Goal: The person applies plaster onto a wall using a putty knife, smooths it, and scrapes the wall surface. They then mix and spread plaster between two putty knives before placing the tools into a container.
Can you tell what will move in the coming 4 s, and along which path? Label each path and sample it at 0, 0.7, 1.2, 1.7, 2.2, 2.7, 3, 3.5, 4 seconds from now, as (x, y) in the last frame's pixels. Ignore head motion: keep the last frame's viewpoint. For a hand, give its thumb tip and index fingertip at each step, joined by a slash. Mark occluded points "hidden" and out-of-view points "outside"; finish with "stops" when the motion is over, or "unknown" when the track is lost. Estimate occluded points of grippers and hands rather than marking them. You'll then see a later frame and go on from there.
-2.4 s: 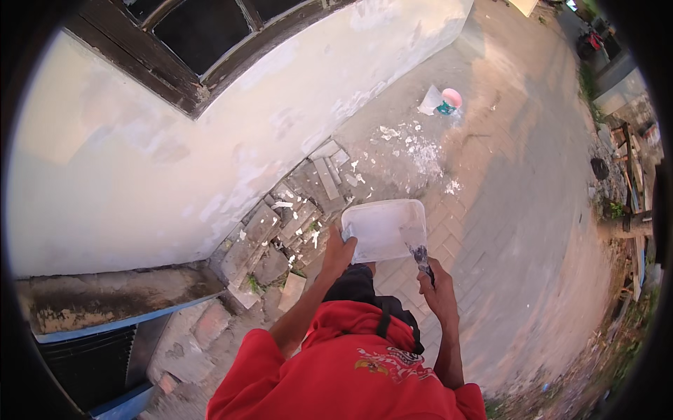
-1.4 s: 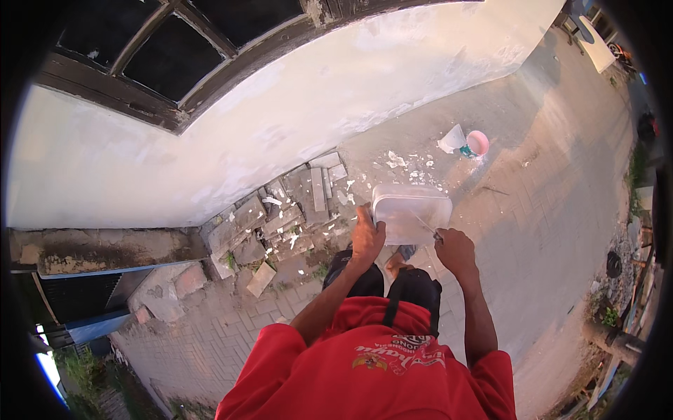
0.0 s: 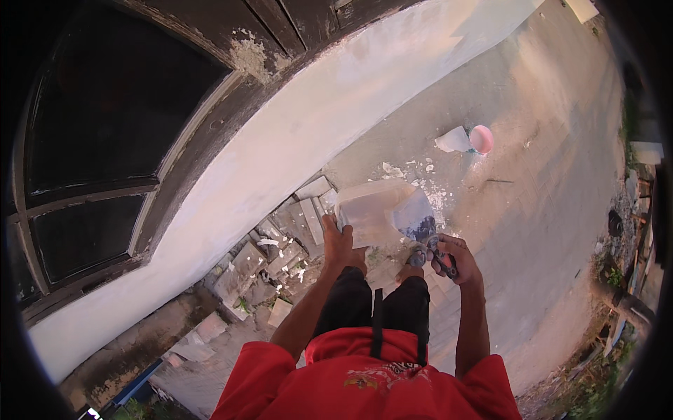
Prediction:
translucent white plastic container: (373, 213) (366, 190) (361, 210) (365, 220) stops
putty knife with black and orange handle: (427, 235) (419, 177) (366, 120) (339, 89) (334, 87) (361, 84) (367, 74) (373, 78) (382, 66)
left hand: (345, 224)/(334, 218) (344, 208)/(336, 205) (350, 228)/(345, 225) (348, 238)/(343, 234) stops
right hand: (442, 243)/(429, 244) (432, 181)/(419, 188) (366, 131)/(367, 106) (344, 100)/(345, 79) (338, 100)/(336, 79) (362, 100)/(363, 77) (372, 96)/(368, 69) (380, 101)/(372, 73) (389, 93)/(382, 64)

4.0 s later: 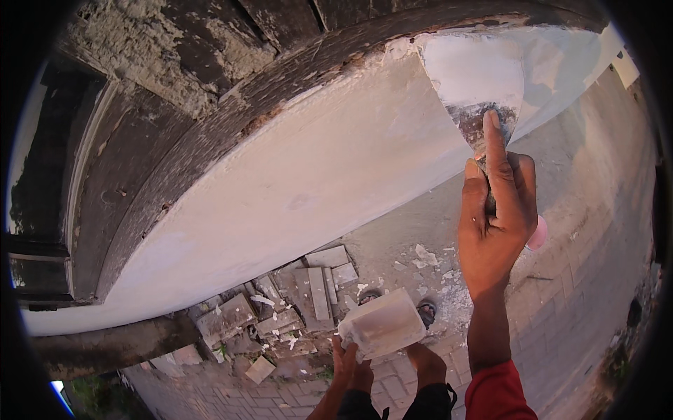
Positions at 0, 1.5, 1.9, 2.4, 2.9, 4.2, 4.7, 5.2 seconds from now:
translucent white plastic container: (382, 323) (379, 323) (382, 321) (388, 305) (380, 316) (367, 323) stops
putty knife with black and orange handle: (484, 126) (451, 131) (464, 102) (478, 117) (517, 117) (363, 190) (477, 132) (435, 150)
left hand: (355, 344)/(352, 337) (349, 342)/(346, 335) (351, 343)/(347, 335) (360, 329)/(354, 319) (350, 340)/(344, 332) (337, 347)/(331, 338) stops
right hand: (479, 182)/(491, 120) (452, 162)/(459, 125) (457, 126)/(466, 90) (475, 149)/(484, 109) (513, 153)/(531, 112) (375, 221)/(383, 171) (467, 180)/(489, 132) (433, 213)/(445, 153)

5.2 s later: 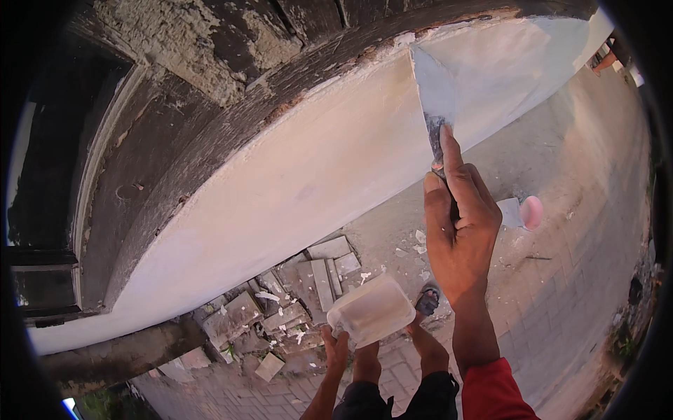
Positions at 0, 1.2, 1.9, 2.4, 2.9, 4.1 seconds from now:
translucent white plastic container: (371, 311) (392, 320) (383, 318) (381, 299) (400, 272) (395, 240)
putty knife with black and orange handle: (436, 134) (417, 141) (411, 185) (463, 141) (471, 123) (465, 90)
left hand: (343, 334)/(336, 326) (371, 346)/(364, 338) (362, 343)/(354, 336) (362, 327)/(354, 320) (383, 300)/(371, 292) (382, 256)/(375, 255)
right hand: (437, 192)/(446, 136) (404, 175)/(420, 121) (414, 217)/(421, 172) (438, 173)/(452, 136) (447, 159)/(466, 113) (462, 115)/(477, 81)

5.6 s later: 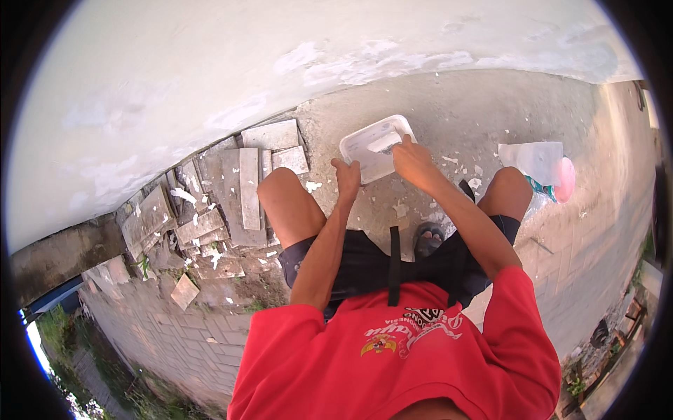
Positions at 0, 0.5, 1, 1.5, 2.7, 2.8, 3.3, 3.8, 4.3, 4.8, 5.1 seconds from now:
putty knife with black and orange handle: (393, 145) (398, 140) (430, 128) (528, 56) (471, 48) (466, 42) (471, 61) (458, 50) (444, 51) (440, 73) (473, 43)
left hand: (355, 162)/(340, 161) (359, 161)/(344, 158) (356, 162)/(342, 160) (344, 163)/(329, 156) (206, 17)/outside (197, 4)/outside (207, 6)/outside (206, 11)/outside (207, 13)/outside unknown
right hand: (399, 157)/(397, 150) (404, 156)/(404, 156) (448, 143)/(436, 130) (539, 76)/(521, 58) (464, 50)/(469, 42) (454, 42)/(468, 37) (471, 59)/(465, 50) (456, 54)/(451, 44) (443, 71)/(452, 49) (431, 83)/(448, 62) (469, 41)/(459, 33)

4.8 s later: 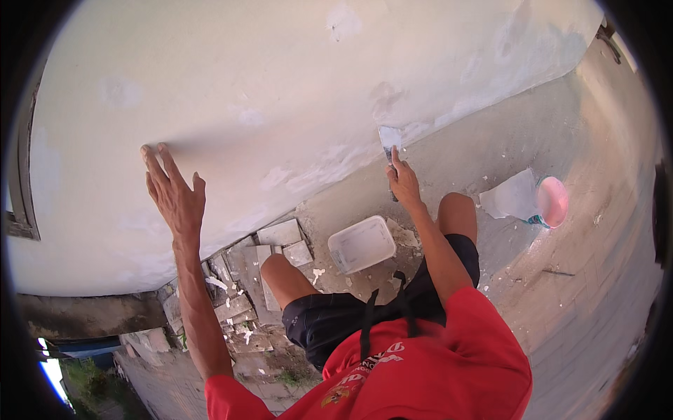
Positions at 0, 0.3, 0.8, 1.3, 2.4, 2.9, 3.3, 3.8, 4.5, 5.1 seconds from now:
putty knife with black and orange handle: (391, 154) (396, 122) (391, 121) (403, 116) (378, 62) (364, 64) (392, 62) (386, 43) outside (312, 4)
right hand: (387, 166)/(395, 142) (390, 124)/(383, 118) (384, 138)/(395, 117) (406, 141)/(404, 114) (368, 94)/(384, 57) (360, 96)/(367, 57) (381, 96)/(387, 57) (382, 81)/(387, 41) outside (322, 26)/outside

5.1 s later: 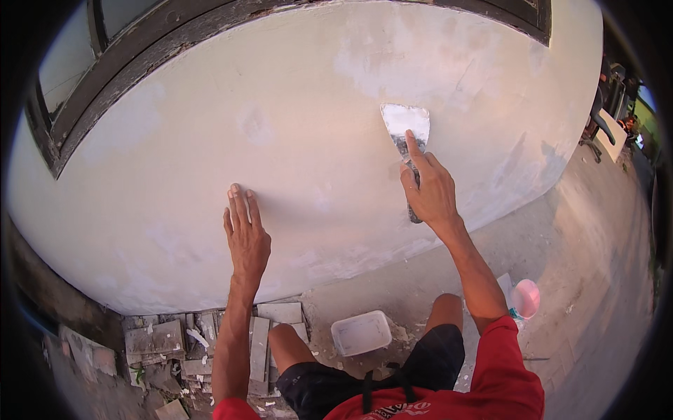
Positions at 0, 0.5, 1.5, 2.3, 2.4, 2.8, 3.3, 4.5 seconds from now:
putty knife with black and orange handle: (408, 145) (377, 145) (382, 199) (405, 313) (406, 316) (402, 332) (402, 330) (387, 342)
left hand: (246, 228)/(249, 191) (247, 228)/(248, 191) (249, 222)/(253, 184) (293, 277)/(286, 256) (318, 314)/(310, 297) (343, 341)/(328, 335) (335, 333)/(328, 333) (357, 326)/(352, 322)
right hand: (408, 161)/(414, 126) (377, 157)/(385, 120) (383, 226)/(381, 194) (406, 323)/(402, 319) (407, 322)/(405, 319) (407, 339)/(403, 334) (409, 337)/(410, 327) (389, 355)/(392, 348)

